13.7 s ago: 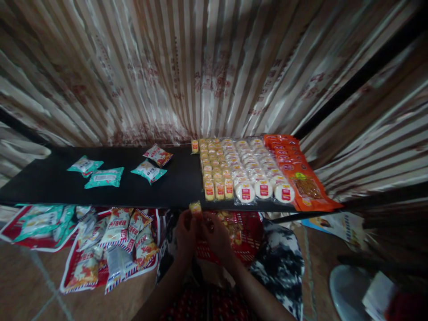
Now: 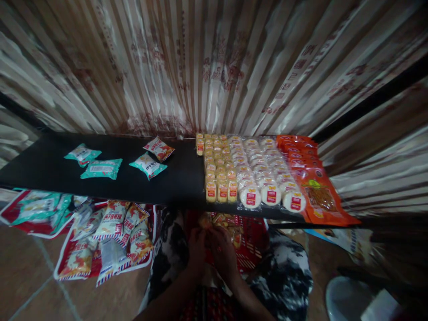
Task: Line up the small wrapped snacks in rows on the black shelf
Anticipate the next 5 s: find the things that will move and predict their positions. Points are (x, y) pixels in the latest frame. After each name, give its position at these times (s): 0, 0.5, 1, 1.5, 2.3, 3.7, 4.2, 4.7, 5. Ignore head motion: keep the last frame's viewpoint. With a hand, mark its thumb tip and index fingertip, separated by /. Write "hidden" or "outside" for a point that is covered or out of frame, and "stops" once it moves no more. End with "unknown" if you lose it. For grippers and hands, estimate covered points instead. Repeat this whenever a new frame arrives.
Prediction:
small yellow wrapped snack with red label: (205, 224) (203, 222) (201, 219) (203, 223) (211, 220) (212, 225) (212, 228) stops
right hand: (213, 238)/(208, 230) (211, 237)/(206, 229) (212, 233)/(206, 226) (214, 239)/(208, 231) (223, 234)/(219, 226) unknown

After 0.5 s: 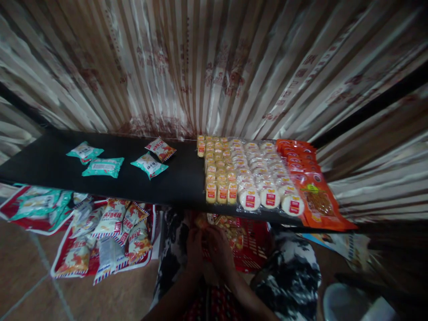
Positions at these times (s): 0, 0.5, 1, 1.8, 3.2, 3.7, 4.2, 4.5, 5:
small yellow wrapped snack with red label: (202, 223) (200, 220) (202, 224) (211, 221) (211, 226) (212, 229) (212, 228) (214, 230) (214, 232)
left hand: (200, 232)/(202, 231) (200, 230)/(202, 229) (202, 233)/(203, 234) (212, 227)/(212, 231) (208, 232)/(203, 225) (207, 231)/(205, 225) (208, 234)/(206, 227) (208, 235)/(208, 229) (207, 237)/(209, 232)
right hand: (210, 238)/(205, 229) (211, 234)/(206, 226) (213, 240)/(207, 231) (222, 235)/(218, 227) unknown

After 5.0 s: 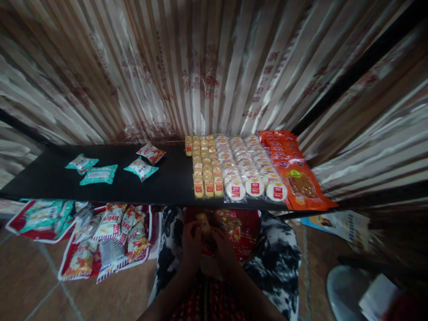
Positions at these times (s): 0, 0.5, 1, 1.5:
small yellow wrapped snack with red label: (203, 224) (204, 223) (198, 222) (193, 220)
left hand: (196, 228)/(199, 224) (198, 230)/(200, 226) (198, 228)/(198, 227) (188, 226)/(190, 223)
right hand: (212, 231)/(207, 229) (209, 231)/(206, 228) (202, 233)/(202, 228) (200, 234)/(198, 227)

